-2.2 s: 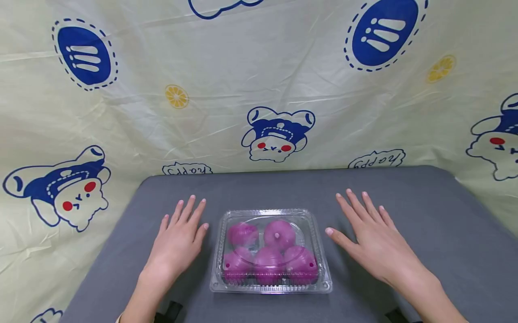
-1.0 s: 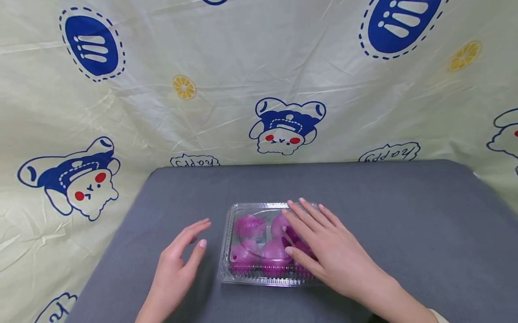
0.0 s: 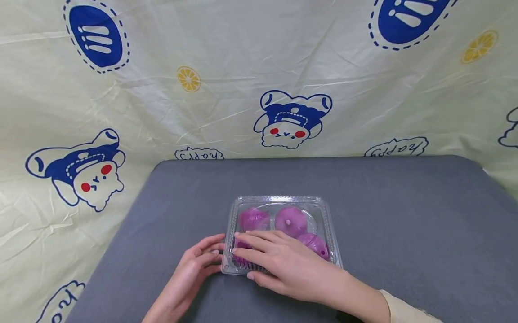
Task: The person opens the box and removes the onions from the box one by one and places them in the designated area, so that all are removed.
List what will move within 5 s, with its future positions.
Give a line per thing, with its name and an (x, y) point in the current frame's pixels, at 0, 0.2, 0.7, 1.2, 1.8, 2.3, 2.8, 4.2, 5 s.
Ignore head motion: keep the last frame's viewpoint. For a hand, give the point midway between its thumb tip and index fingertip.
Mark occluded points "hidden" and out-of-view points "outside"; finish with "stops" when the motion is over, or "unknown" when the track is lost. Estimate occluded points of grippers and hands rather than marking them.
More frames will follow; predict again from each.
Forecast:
left hand: (233, 242) (236, 246) (236, 249) (238, 250) (239, 253) (238, 252) (238, 253) (237, 248) (238, 248)
right hand: (250, 262) (246, 262) (238, 264) (239, 274) (241, 270) (238, 270) (238, 268) (267, 256) (300, 244)

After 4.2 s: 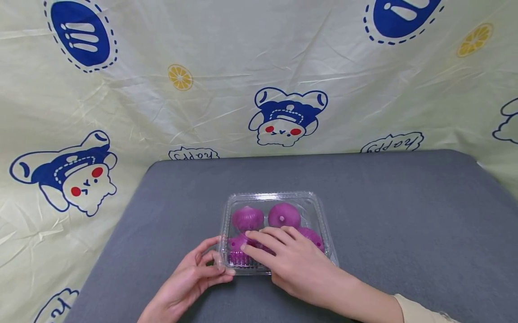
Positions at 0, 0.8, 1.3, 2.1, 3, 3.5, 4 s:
clear plastic clamshell box: (277, 233) (276, 232) (276, 231) (272, 227) (270, 220) stops
left hand: (234, 249) (235, 250) (234, 249) (230, 247) (226, 244) stops
right hand: (265, 257) (297, 244) (314, 246) (313, 235) (325, 161) (320, 146) (315, 160)

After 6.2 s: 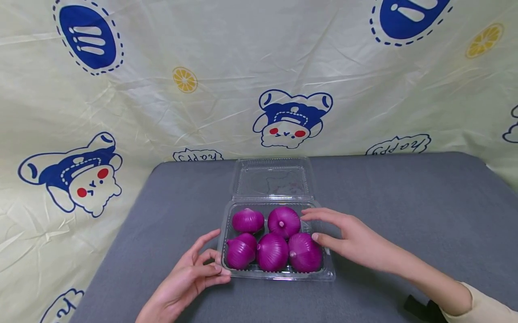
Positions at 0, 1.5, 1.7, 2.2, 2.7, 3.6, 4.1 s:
purple onion: (305, 252) (303, 250) (303, 245) (304, 232) (307, 229) (325, 215) (347, 205)
right hand: (314, 227) (300, 249) (301, 243) (307, 232) (310, 232) (329, 217) (351, 206)

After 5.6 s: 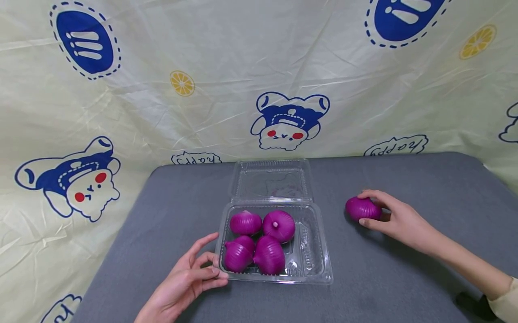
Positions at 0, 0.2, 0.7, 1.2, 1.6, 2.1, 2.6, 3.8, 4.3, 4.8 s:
right hand: (365, 208) (366, 209) (360, 214) (356, 207) (337, 214) (306, 229) (293, 226) (286, 226) stops

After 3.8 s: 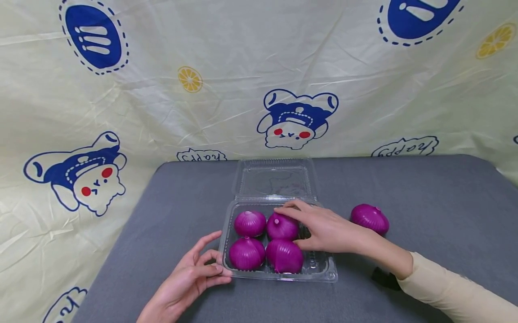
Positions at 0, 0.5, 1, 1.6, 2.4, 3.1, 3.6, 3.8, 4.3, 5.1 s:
purple onion: (282, 226) (283, 226) (284, 227) (287, 226) (287, 218) (294, 218) (311, 220) (319, 222) (341, 221) (379, 217)
right hand: (291, 226) (291, 228) (293, 229) (293, 230) (294, 218) (303, 218) (318, 221) (327, 223) (348, 223) (384, 220)

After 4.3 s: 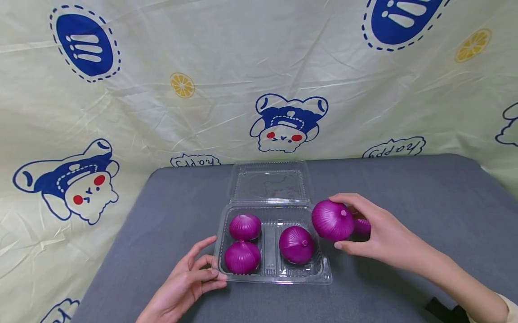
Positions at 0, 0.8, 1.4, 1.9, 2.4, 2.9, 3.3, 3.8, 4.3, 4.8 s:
purple onion: (333, 221) (369, 216) (395, 214) (405, 218) (400, 221) (402, 225) stops
right hand: (340, 223) (374, 219) (398, 217) (406, 217) (402, 218) (405, 220) (395, 220) (355, 228) (322, 241) (304, 244)

